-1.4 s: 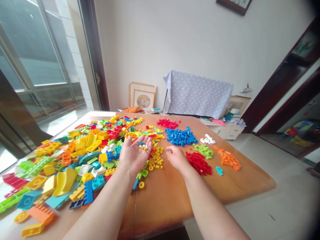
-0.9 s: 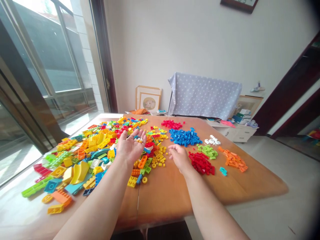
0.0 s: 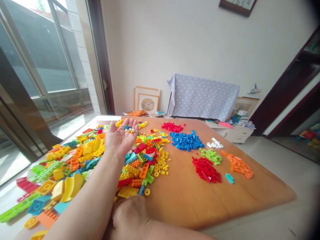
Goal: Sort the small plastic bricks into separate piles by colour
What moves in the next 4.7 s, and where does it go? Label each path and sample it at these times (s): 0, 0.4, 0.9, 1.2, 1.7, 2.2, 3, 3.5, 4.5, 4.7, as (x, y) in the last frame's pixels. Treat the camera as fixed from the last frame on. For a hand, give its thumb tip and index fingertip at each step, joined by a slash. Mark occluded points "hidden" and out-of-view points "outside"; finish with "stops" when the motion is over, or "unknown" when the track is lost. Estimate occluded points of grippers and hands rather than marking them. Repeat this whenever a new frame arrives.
handful of tiny mixed bricks: (130, 129) (125, 130) (122, 131) (116, 130) (111, 131) (119, 136) (122, 137) (142, 142) (158, 152) (159, 152)
left hand: (114, 122)/(125, 119) (110, 122)/(121, 119) (106, 124)/(115, 121) (99, 124)/(109, 120) (92, 125)/(103, 121) (103, 129)/(114, 125) (102, 129)/(117, 124) (127, 132)/(141, 128) (147, 141)/(160, 140) (148, 141)/(162, 141)

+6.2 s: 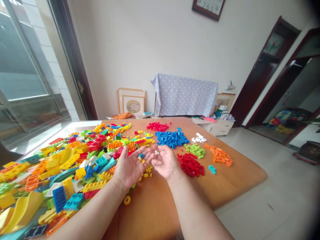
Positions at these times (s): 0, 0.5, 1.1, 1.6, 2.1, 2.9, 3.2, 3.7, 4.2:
handful of tiny mixed bricks: (142, 158) (143, 159) (143, 159) (144, 160) (143, 159) (141, 158) (136, 153) hidden hidden
left hand: (129, 146)/(145, 146) (129, 146)/(147, 146) (132, 148)/(149, 149) (130, 146)/(147, 147) (129, 146)/(146, 146) (126, 145)/(143, 144) (117, 142)/(137, 140) (91, 133)/(113, 131) (88, 133)/(112, 127)
right hand: (158, 147)/(157, 148) (147, 154)/(146, 153) (144, 163)/(140, 162) (159, 147)/(159, 150) (150, 153)/(151, 153) (147, 158)/(148, 157) (147, 156)/(148, 158) (152, 151)/(152, 154) (150, 152)/(149, 154)

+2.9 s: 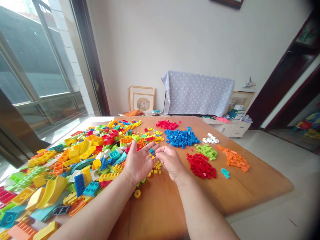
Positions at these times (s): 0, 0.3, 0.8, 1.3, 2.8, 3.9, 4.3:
handful of tiny mixed bricks: (151, 154) (147, 149) hidden hidden hidden hidden hidden
left hand: (137, 141)/(154, 141) (130, 137)/(148, 136) (106, 127)/(126, 126) (104, 127)/(125, 122) (103, 174)/(102, 169) (160, 149)/(165, 147) (157, 151)/(163, 149)
right hand: (158, 154)/(158, 154) (157, 153)/(158, 155) (162, 148)/(162, 151) (160, 149)/(159, 151) (157, 160)/(156, 155) (164, 144)/(158, 143) (167, 145)/(161, 143)

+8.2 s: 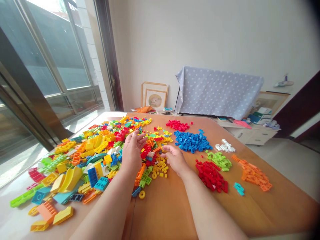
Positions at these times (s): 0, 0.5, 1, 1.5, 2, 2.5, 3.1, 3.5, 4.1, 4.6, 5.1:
left hand: (137, 133)/(139, 133) (130, 129)/(130, 129) (148, 141)/(147, 139) (157, 153)/(158, 150) (157, 152)/(158, 150) (158, 162)/(162, 164) (159, 165)/(162, 168) (157, 166)/(160, 171) (159, 163)/(167, 157) (168, 176)/(170, 174) (165, 169)/(164, 173)
right hand: (166, 154)/(162, 149) (169, 161)/(167, 161) (165, 166)/(166, 166) (162, 165)/(161, 161) (166, 160)/(167, 162) (181, 158)/(184, 163) (182, 164)/(184, 164) (184, 155)/(183, 158) (173, 155)/(172, 156) (185, 154)/(184, 154) (178, 157)/(176, 157)

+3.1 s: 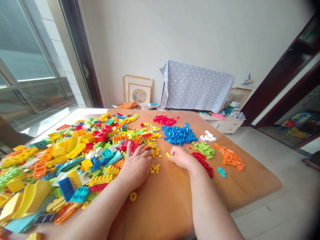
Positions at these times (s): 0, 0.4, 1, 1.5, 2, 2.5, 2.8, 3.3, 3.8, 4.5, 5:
small yellow brick: hidden hidden hidden hidden hidden hidden (162, 152) (171, 152) stops
left hand: (149, 163)/(153, 165) (147, 164)/(150, 168) (149, 160)/(157, 154) (159, 172)/(161, 170) (156, 166)/(155, 170) (149, 160)/(149, 163) (145, 161)/(145, 165) (141, 157)/(143, 161) (139, 171)/(149, 168) (143, 164)/(146, 165) (141, 162)/(145, 161)
right hand: (171, 158)/(173, 158) (173, 149)/(172, 152) (163, 151)/(162, 152) (174, 148)/(174, 148) (168, 152)/(166, 152) (159, 166)/(157, 165) (167, 154)/(168, 156) (175, 150)/(174, 152) (155, 176)/(154, 172) (167, 152)/(168, 155) (176, 152)/(176, 153)

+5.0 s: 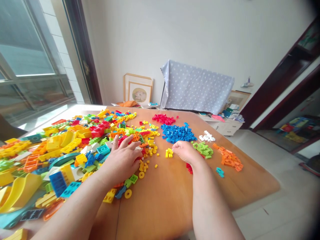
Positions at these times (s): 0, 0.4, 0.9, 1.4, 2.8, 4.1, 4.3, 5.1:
left hand: (138, 159)/(142, 159) (135, 158)/(143, 153) (127, 148)/(134, 143) (128, 144)/(132, 140) (137, 158)/(140, 158) (135, 151)/(140, 147) stops
right hand: (174, 151)/(174, 151) (171, 150)/(169, 151) (164, 151)/(161, 151) (158, 155)/(152, 153) (162, 154)/(157, 154) (158, 149)/(158, 150) (172, 148)/(174, 153) (175, 153)/(174, 153)

